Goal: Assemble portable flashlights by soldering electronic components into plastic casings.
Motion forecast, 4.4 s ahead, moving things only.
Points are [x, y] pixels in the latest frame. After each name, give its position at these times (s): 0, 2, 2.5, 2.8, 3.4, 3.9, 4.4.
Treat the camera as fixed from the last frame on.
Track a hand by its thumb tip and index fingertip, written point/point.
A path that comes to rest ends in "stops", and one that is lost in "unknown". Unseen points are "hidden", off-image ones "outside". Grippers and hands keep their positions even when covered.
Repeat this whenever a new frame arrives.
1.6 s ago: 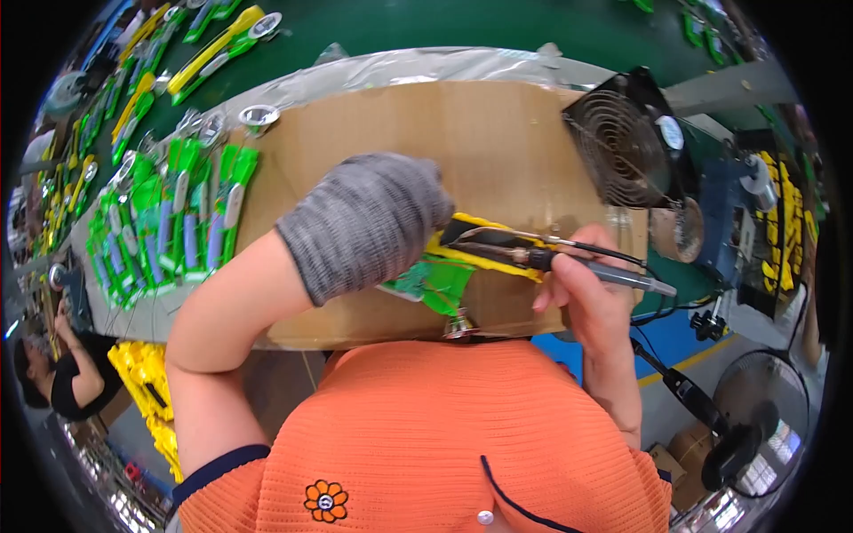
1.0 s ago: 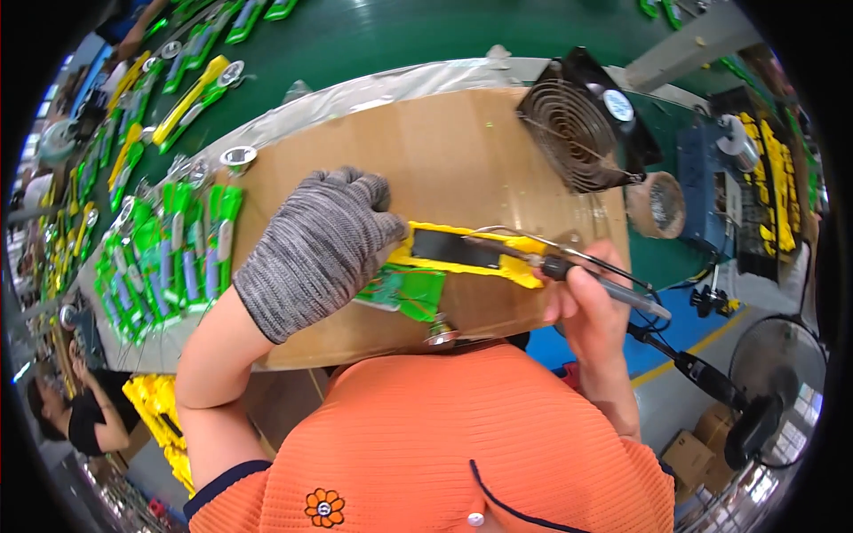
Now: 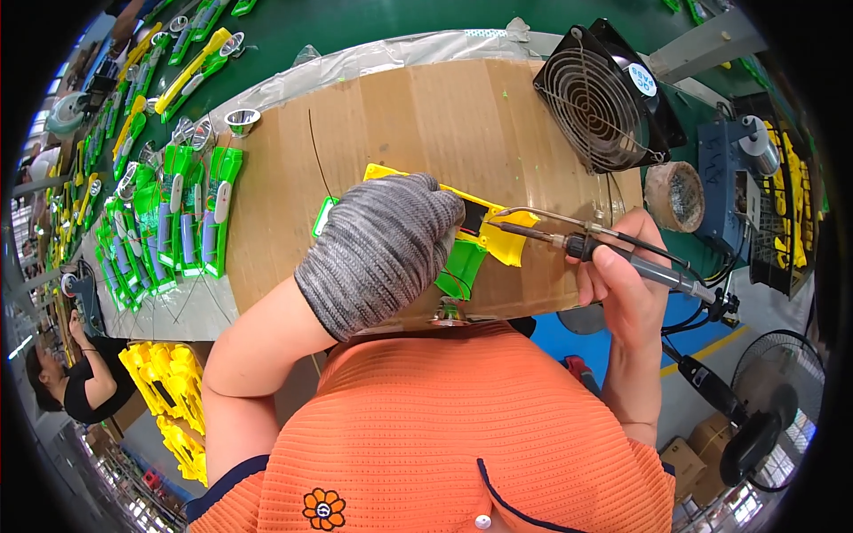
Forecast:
soldering iron with solder feed tube: [600, 253] [590, 228] [557, 287] [539, 288] [521, 290] [563, 277] [600, 238]
yellow casing half with black panel: [453, 211] [420, 178] [420, 178] [420, 178] [420, 178] [420, 178] [431, 195]
green casing half with circuit board, battery and reflector: [446, 264] [446, 264] [395, 237] [404, 236] [408, 236] [413, 237] [206, 68]
left hand: [446, 229]/[444, 218] [390, 205]/[375, 196] [371, 248]/[386, 232] [382, 261]/[394, 240] [387, 258]/[390, 241] [382, 257]/[391, 240] [366, 211]/[399, 168]
right hand: [603, 248]/[616, 240] [602, 223]/[602, 228] [564, 288]/[575, 276] [537, 288]/[557, 279] [516, 295]/[537, 283] [561, 277]/[577, 272] [612, 235]/[607, 249]

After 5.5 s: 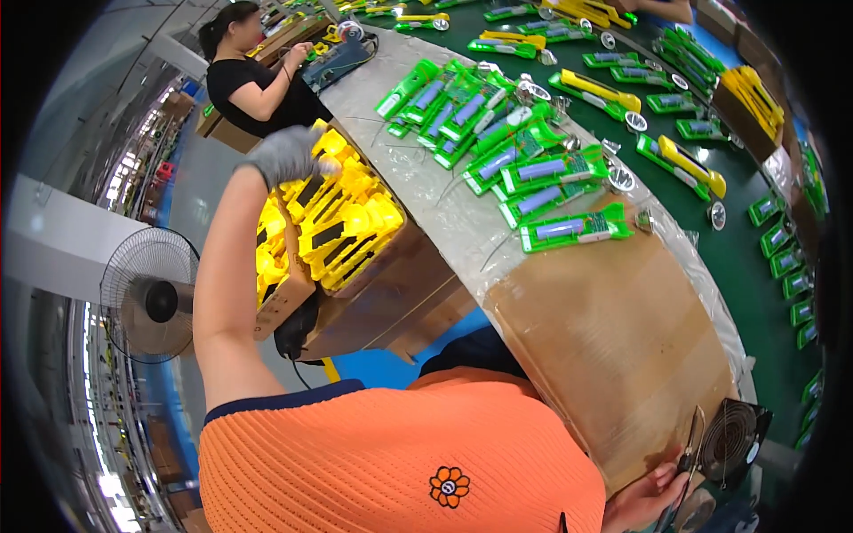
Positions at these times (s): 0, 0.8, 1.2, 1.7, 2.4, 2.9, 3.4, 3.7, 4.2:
soldering iron with solder feed tube: [685, 466] [680, 467] [678, 468] [673, 489] [661, 492] [658, 490] [665, 492] [674, 487] [638, 454]
yellow casing half with black panel: hidden hidden hidden [667, 348] [641, 345] [623, 347] [623, 347] [628, 349] [634, 344]
yellow casing half with black panel: hidden hidden hidden [688, 351] [692, 346] [670, 331] stops
green casing half with circuit board, battery and reflector: hidden hidden hidden hidden [719, 140] [684, 113] [736, 232] [605, 358] [614, 360]
left hand: [337, 172]/[322, 134] [339, 245]/[313, 204] [300, 187]/[280, 158] [643, 344]/[666, 321] [664, 356]/[684, 353] [675, 120]/[664, 97] [685, 219]/[718, 199] [573, 335]/[611, 328] [595, 367]/[609, 358]
right hand: [687, 476]/[677, 477] [685, 469]/[675, 475] [683, 470]/[675, 474] [674, 489]/[669, 495] [661, 494]/[660, 499] [658, 494]/[654, 500] [669, 494]/[663, 497] [676, 493]/[671, 494] [644, 455]/[648, 454]

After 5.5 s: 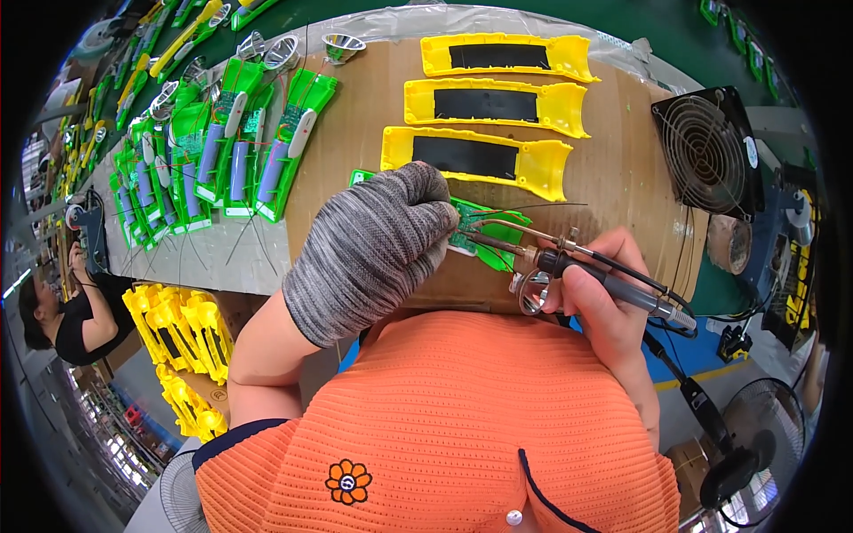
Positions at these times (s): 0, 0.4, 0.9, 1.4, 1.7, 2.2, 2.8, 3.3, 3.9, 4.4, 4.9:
soldering iron with solder feed tube: [570, 269] [628, 265] [665, 261] [626, 222] [621, 241] [602, 236] [598, 233] [599, 235] [611, 236] [645, 251] [644, 257]
yellow casing half with black panel: [473, 159] [473, 159] [473, 159] [471, 160] [525, 201] [523, 208] [522, 206] [522, 205] [527, 207] [534, 210] [543, 209]
green casing half with circuit board, battery and reflector: [456, 223] [456, 224] [475, 230] [462, 243] stops
left hand: [443, 238]/[448, 222] [433, 239]/[446, 221] [481, 232]/[488, 205] [399, 168]/[411, 153] [464, 195]/[466, 182] [473, 188]/[480, 178] [470, 188]/[480, 178] [471, 189]/[479, 177] [471, 187]/[479, 176] [470, 188]/[477, 175] [493, 224]/[499, 206]
right hand: [570, 271]/[585, 261] [636, 267]/[643, 259] [678, 259]/[673, 260] [630, 223]/[639, 216] [621, 236]/[633, 234] [603, 232]/[615, 228] [598, 228]/[610, 225] [600, 235]/[613, 228] [614, 234]/[624, 231] [649, 246]/[655, 245] [649, 254]/[655, 249]

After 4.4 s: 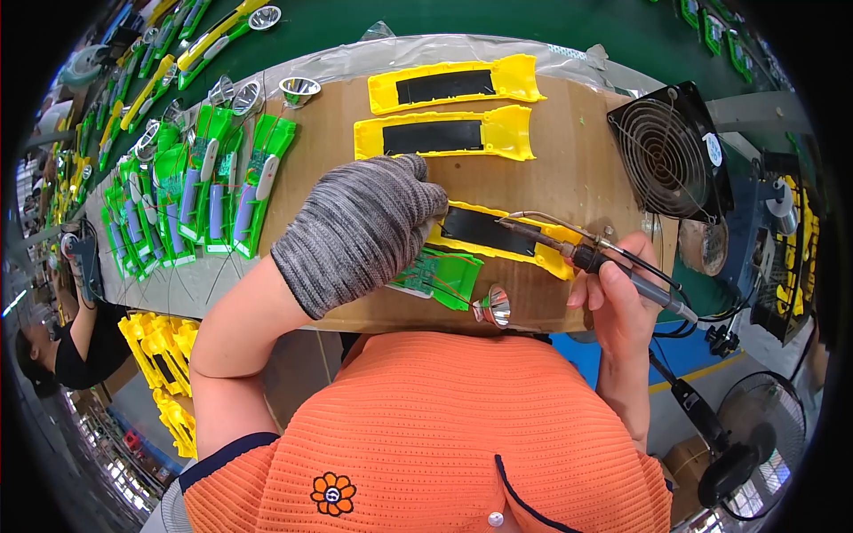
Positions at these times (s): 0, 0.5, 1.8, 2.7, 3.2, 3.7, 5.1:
soldering iron with solder feed tube: [602, 265] [602, 271] [596, 275] [612, 257] [607, 255] [615, 272] [551, 307]
yellow casing half with black panel: [489, 233] [493, 233] [488, 227] [483, 216] [469, 196] [458, 195] [458, 195]
green casing half with circuit board, battery and reflector: [414, 272] [414, 272] [414, 272] [414, 272] [414, 272] [421, 241] [443, 246]
left hand: [422, 219]/[428, 205] [442, 253]/[447, 236] [483, 244]/[477, 235] [476, 229]/[468, 219] [468, 209]/[460, 199] [322, 274]/[352, 253] [416, 269]/[428, 254]
right hand: [606, 261]/[614, 258] [606, 268]/[614, 262] [590, 276]/[605, 269] [620, 253]/[617, 253] [616, 254]/[614, 254] [623, 276]/[626, 270] [545, 309]/[567, 298]

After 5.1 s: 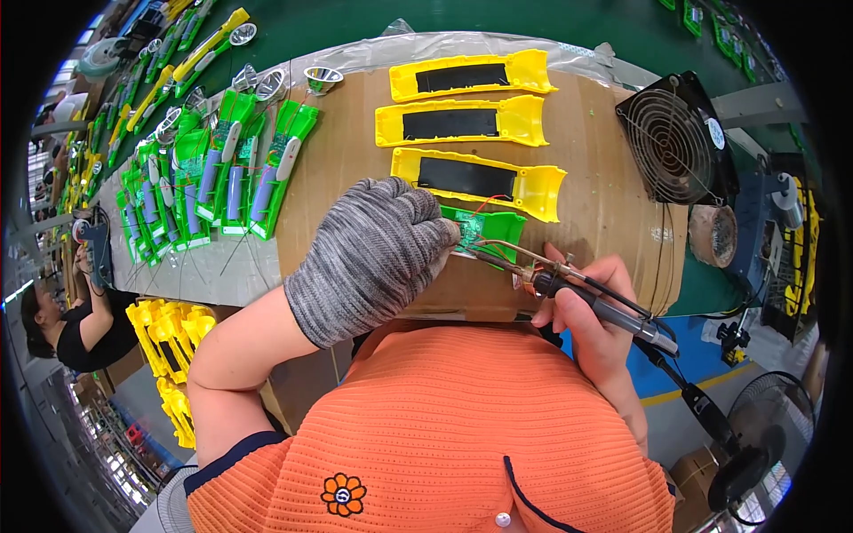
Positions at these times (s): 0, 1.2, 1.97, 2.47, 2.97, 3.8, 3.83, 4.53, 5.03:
soldering iron with solder feed tube: [566, 290] [638, 253] [641, 253] [641, 266] [623, 291] [573, 271] [572, 271] [570, 270] [639, 256]
yellow casing half with black panel: [475, 180] [465, 229] [283, 7] stops
green casing half with circuit board, battery and reflector: [460, 231] [459, 261] [286, 23] stops
green casing half with circuit board, battery and reflector: hidden outside outside outside [454, 203] [459, 209] stops
left hand: [433, 250]/[445, 235] [412, 264]/[467, 218] outside outside [424, 215]/[457, 175] [451, 231]/[452, 216] stops
right hand: [561, 292]/[582, 282] [646, 252]/[644, 256] [646, 252]/[645, 258] [649, 264]/[647, 266] [630, 296]/[635, 275] [572, 273]/[588, 266] [571, 273]/[587, 265] [570, 272]/[587, 264] [648, 253]/[648, 254]

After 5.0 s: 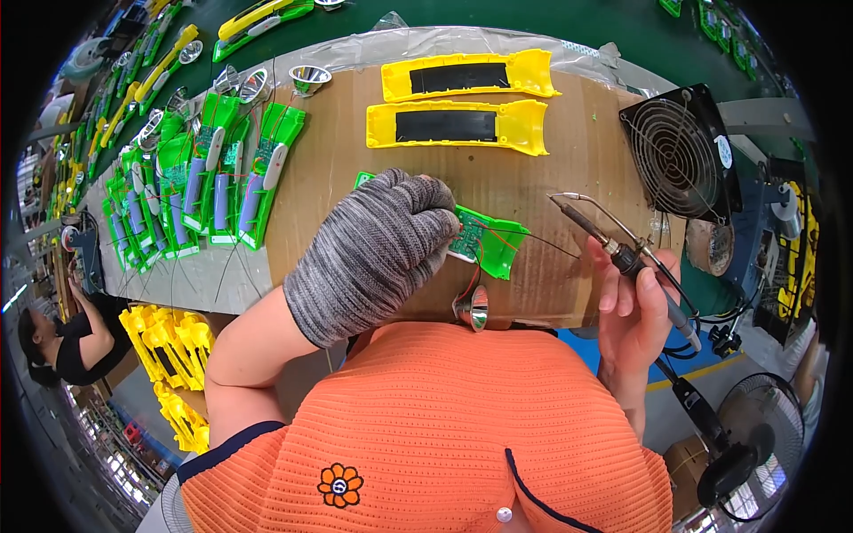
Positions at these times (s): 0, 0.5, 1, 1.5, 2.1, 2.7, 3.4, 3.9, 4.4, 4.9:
soldering iron with solder feed tube: [637, 269] [648, 268] [637, 254] [605, 246] [593, 239] [623, 249] [626, 265] [646, 270] [630, 261] [628, 256]
yellow casing half with black panel: [456, 125] [496, 170] [512, 186] [528, 210] [526, 210] [536, 211] [537, 210] [525, 203] [528, 206] [537, 211]
left hand: [442, 246]/[450, 229] [445, 179]/[461, 159] [450, 177]/[464, 161] [470, 191]/[476, 184] [467, 194]/[470, 187] [476, 194]/[481, 186] [482, 241]/[489, 229] [511, 221]/[505, 212] stops
right hand: [646, 267]/[645, 267] [661, 268]/[658, 269] [642, 254]/[647, 246] [606, 244]/[617, 238] [592, 237]/[604, 234] [619, 243]/[629, 238] [630, 265]/[632, 259] [647, 268]/[658, 265] [625, 263]/[640, 256] [624, 258]/[637, 252]

